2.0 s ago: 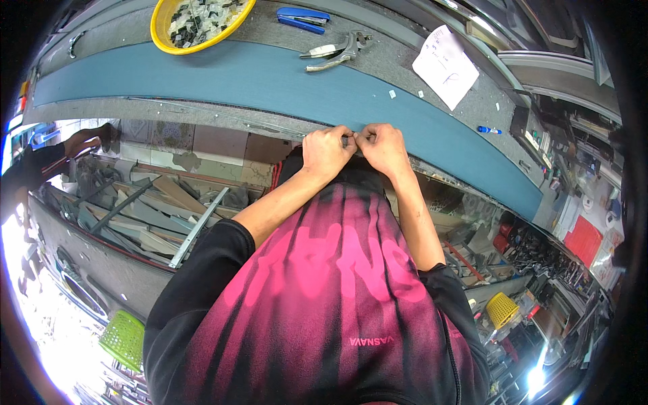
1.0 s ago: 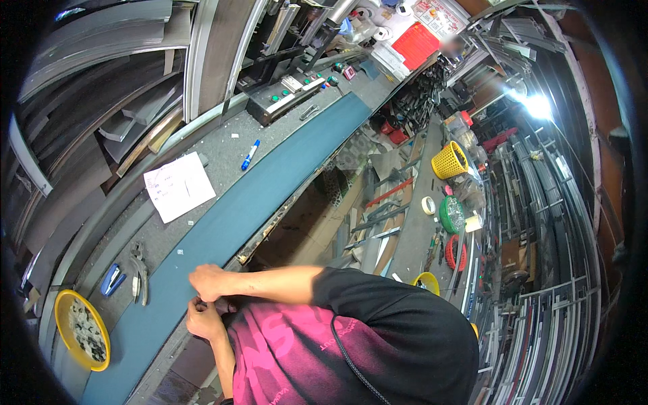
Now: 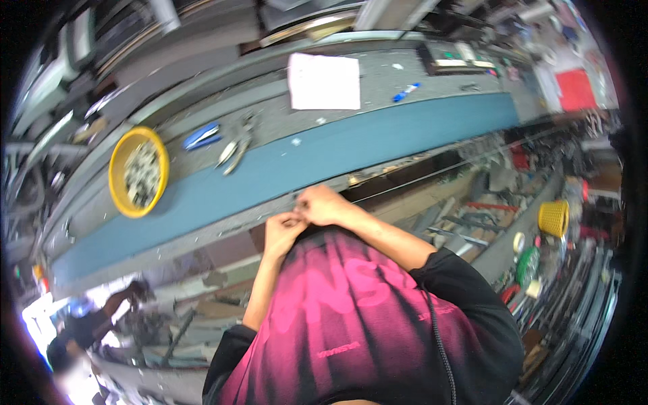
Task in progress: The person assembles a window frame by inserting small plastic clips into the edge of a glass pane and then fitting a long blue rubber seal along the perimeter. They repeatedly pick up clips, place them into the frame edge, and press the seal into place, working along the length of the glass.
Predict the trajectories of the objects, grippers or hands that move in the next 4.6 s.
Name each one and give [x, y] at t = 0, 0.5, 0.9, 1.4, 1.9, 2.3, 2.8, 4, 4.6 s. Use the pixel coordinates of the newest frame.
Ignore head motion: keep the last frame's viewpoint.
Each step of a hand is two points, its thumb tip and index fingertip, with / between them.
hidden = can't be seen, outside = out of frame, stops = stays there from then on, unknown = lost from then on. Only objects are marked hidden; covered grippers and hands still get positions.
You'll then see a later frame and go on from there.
thin cord: [375, 194] [372, 201] [372, 186] [376, 185] [375, 178] [357, 187] [352, 189] [354, 186] [344, 190]
left hand: [304, 223]/[302, 220] [298, 203]/[301, 211] [300, 210]/[298, 212] [301, 210]/[299, 212] [294, 200]/[290, 200] [293, 198]/[291, 199] [295, 198]/[293, 200] [296, 199]/[293, 201] [295, 196]/[288, 195]
right hand: [295, 214]/[301, 211] [301, 217]/[306, 215] [301, 197]/[302, 191] [301, 200]/[301, 192] [298, 192]/[297, 184] [283, 157]/[288, 149] [275, 142]/[286, 137] [293, 100]/[295, 94] [280, 102]/[282, 103]

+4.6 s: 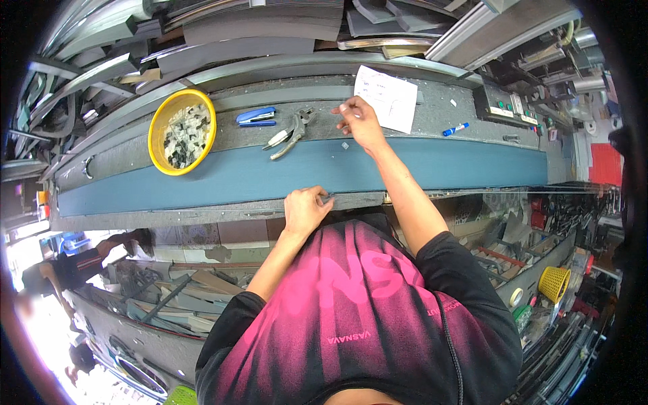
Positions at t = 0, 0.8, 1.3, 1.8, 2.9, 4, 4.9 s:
small white plastic clip: [345, 146] [342, 154] [318, 142] [318, 140] [314, 138] [320, 142] [322, 137]
thin cord: [377, 205] [417, 200] [407, 195] [410, 193] [407, 191] [404, 193] [412, 194]
left hand: [330, 198]/[324, 195] [343, 157]/[336, 155] [311, 147]/[312, 143] [309, 146]/[310, 138] [306, 144]/[305, 136] [315, 149]/[314, 141] [322, 137]/[322, 135]
right hand: [340, 106]/[341, 108] [362, 129]/[359, 133] [333, 149]/[339, 146] [331, 147]/[336, 141] [327, 144]/[333, 138] [325, 147]/[330, 142] [330, 156]/[333, 146]

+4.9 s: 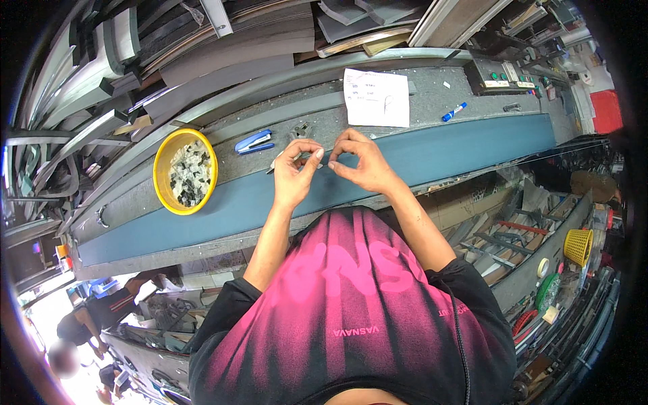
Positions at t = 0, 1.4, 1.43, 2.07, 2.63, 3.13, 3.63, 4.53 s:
small white plastic clip: [321, 152] [372, 131] [373, 131] [373, 141] [342, 128] [350, 129] [337, 152] [339, 156]
thin cord: [420, 191] [451, 179] [452, 179] [461, 178] [439, 185] [442, 183] [429, 181] [428, 180]
left hand: [321, 152]/[320, 149] [344, 152]/[342, 144] [345, 150]/[342, 140] [356, 149]/[355, 145] [329, 126]/[333, 123] [343, 145]/[343, 143] [336, 152]/[337, 151] [335, 159]/[334, 157]
right hand: [332, 169]/[334, 158] [371, 131]/[374, 132] [371, 130]/[374, 131] [370, 141]/[377, 144] [339, 127]/[345, 132] [347, 132]/[347, 133] [338, 153]/[342, 150] [344, 161]/[346, 154]

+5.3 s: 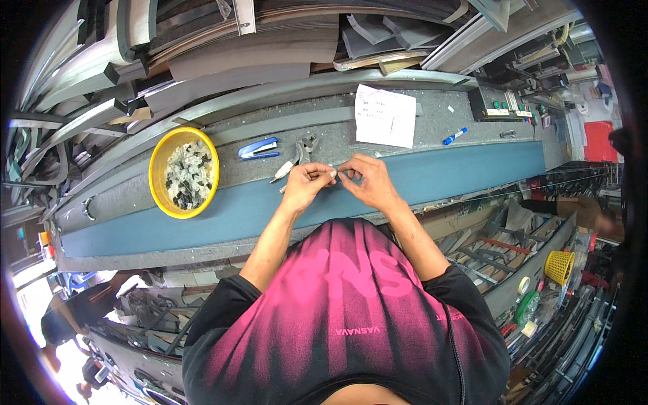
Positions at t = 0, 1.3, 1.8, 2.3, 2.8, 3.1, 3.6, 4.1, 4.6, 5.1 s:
small white plastic clip: [333, 173] [336, 178] [335, 162] [325, 165] [317, 168] [315, 167] hidden hidden hidden hidden
left hand: [332, 173]/[334, 173] [335, 178]/[335, 176] [336, 161]/[336, 158] [328, 164]/[326, 165] [318, 165]/[317, 167] [317, 164]/[316, 165] [314, 174]/[311, 175] [335, 185]/[331, 180] [343, 171]/[340, 170] [344, 175]/[340, 170]
right hand: [343, 177]/[342, 171] [355, 169]/[358, 171] [341, 172]/[347, 171] [333, 162]/[339, 161] [322, 171]/[326, 168] [322, 172]/[331, 167] [318, 184]/[323, 174] [332, 175]/[336, 180] [347, 171]/[348, 168] [355, 174]/[363, 173]

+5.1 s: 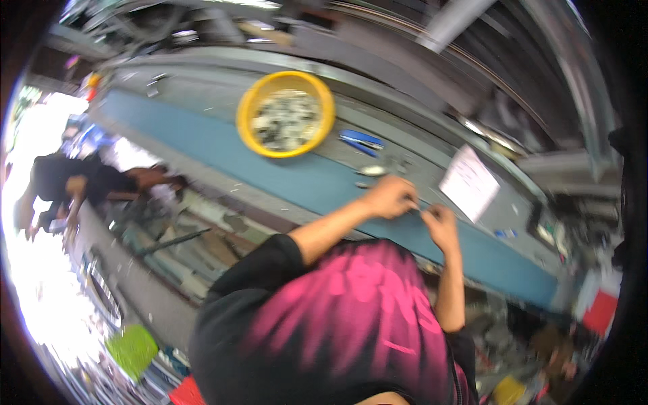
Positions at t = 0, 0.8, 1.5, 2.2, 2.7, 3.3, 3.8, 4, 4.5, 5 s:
long blue pleated strip: [370, 208] [370, 208] [370, 208] [370, 208] [370, 208] [370, 208] [370, 208] [385, 204] stops
small white plastic clip: hidden hidden [379, 256] [378, 259] [381, 266] [392, 248] hidden hidden hidden hidden
left hand: [413, 209]/[412, 203] [382, 203]/[383, 190] [379, 257]/[377, 253] [377, 260]/[377, 257] [377, 265]/[379, 265] [379, 269]/[376, 270] [373, 246]/[378, 237] [378, 239]/[385, 233] [377, 238]/[384, 233] [371, 238]/[380, 232]
right hand: [420, 214]/[425, 217] [405, 248]/[406, 245] [398, 249]/[402, 247] [399, 249]/[403, 246] [386, 269]/[391, 267] [388, 249]/[383, 253] [388, 235]/[389, 237] [387, 237]/[393, 236] stops

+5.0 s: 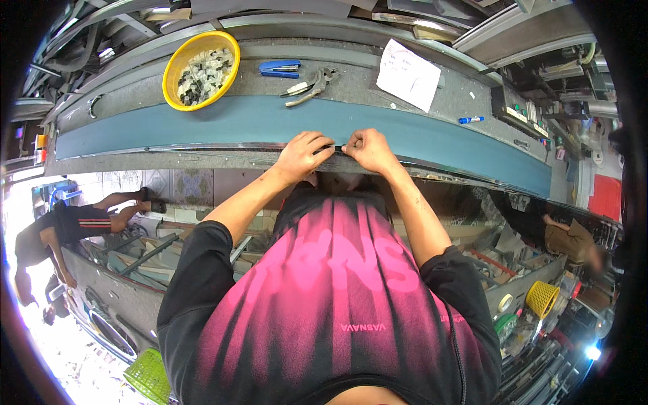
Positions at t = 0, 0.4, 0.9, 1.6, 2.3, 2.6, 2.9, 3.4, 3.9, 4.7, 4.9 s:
long blue pleated strip: [332, 123] [334, 122] [333, 122] [336, 124] [343, 122] [341, 121] [339, 123] [340, 123] [340, 121] [349, 119] [349, 121]
left hand: [324, 159]/[331, 150] [321, 157]/[328, 151] [325, 156]/[330, 147] [330, 153]/[328, 147] stops

